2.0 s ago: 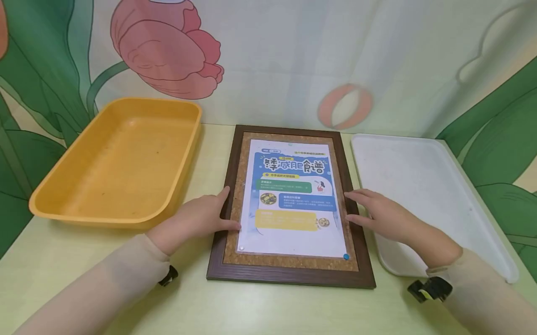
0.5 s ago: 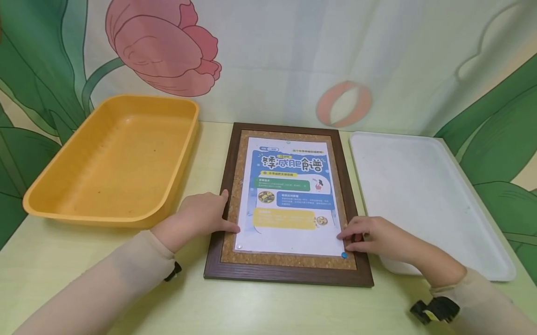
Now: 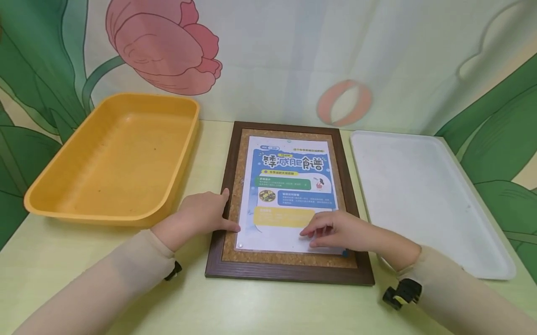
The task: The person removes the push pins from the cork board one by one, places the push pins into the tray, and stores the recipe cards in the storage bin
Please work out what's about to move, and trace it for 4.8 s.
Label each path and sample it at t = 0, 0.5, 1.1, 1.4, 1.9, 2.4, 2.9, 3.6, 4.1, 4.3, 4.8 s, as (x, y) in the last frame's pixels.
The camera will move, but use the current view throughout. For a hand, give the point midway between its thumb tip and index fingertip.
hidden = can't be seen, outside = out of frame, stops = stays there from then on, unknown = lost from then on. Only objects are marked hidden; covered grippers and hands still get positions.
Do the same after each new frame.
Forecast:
right hand: (303, 236) (273, 236) (249, 239) (245, 240) stops

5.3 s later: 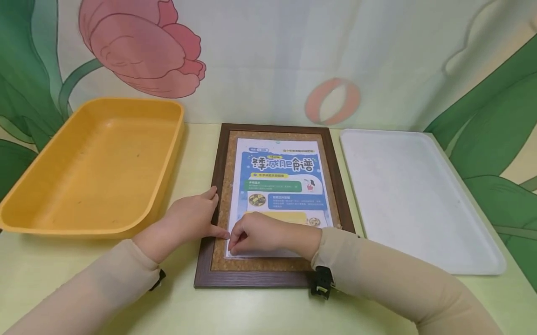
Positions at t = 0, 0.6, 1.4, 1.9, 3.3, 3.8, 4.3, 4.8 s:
white push pin: (230, 252) (230, 252) (230, 252) (231, 250) (254, 238) (265, 236) (275, 229) (289, 221)
right hand: (235, 246) (235, 247) (236, 246) (236, 243) (258, 235) (266, 232) (276, 226) (289, 219)

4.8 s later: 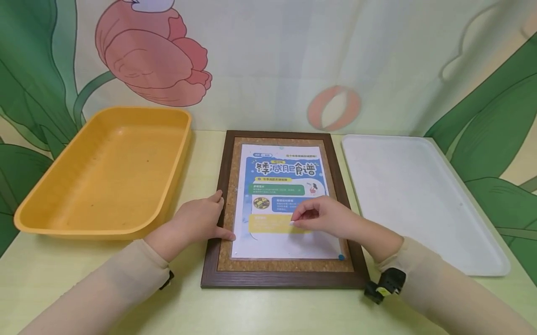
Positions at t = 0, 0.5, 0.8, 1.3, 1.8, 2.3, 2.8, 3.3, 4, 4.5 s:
white push pin: (292, 222) (305, 212) (312, 206) (324, 198) (338, 190) (357, 183) (368, 182) (371, 183) (370, 185) (368, 188)
right hand: (292, 221) (303, 211) (309, 206) (321, 197) (334, 190) (350, 184) (360, 182) (364, 182) (363, 185) (361, 187)

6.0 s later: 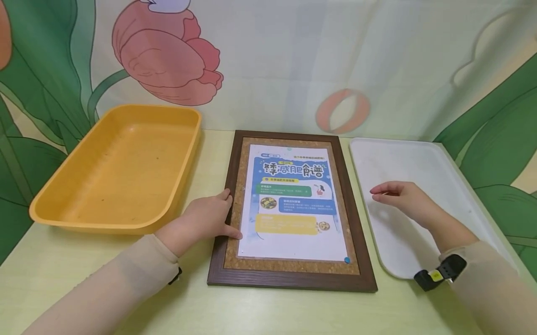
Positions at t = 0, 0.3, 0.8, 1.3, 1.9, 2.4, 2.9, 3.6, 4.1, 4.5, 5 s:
right hand: (363, 193) (356, 201) (350, 220) (345, 232) (341, 244) (339, 250) (340, 256) (342, 255) stops

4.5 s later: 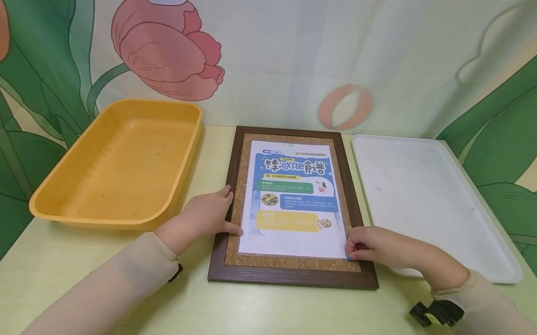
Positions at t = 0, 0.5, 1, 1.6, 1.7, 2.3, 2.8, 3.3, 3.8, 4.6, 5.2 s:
blue push pin: (349, 259) (350, 259) (353, 260) (356, 239) (356, 237) (364, 231) (374, 219) (385, 207) (392, 201) (392, 194) (389, 192)
right hand: (343, 250) (345, 250) (347, 250) (351, 233) (351, 232) (357, 226) (367, 215) (378, 204) (384, 199) (383, 192) (380, 190)

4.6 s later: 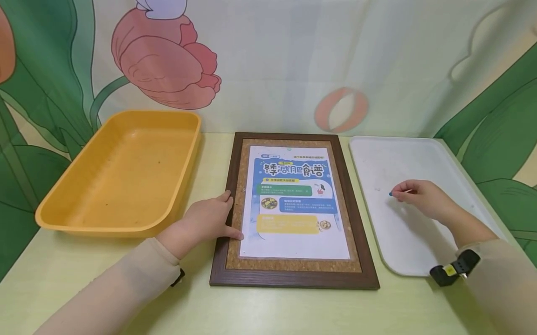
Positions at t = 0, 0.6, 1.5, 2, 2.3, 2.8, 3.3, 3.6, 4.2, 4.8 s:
blue push pin: (391, 194) (387, 191) (384, 190) (383, 189) (381, 189) (381, 189) hidden hidden hidden hidden
right hand: (382, 192) (379, 190) (376, 190) (375, 189) (375, 183) (356, 172) (336, 163) (324, 157) (311, 150) (298, 149)

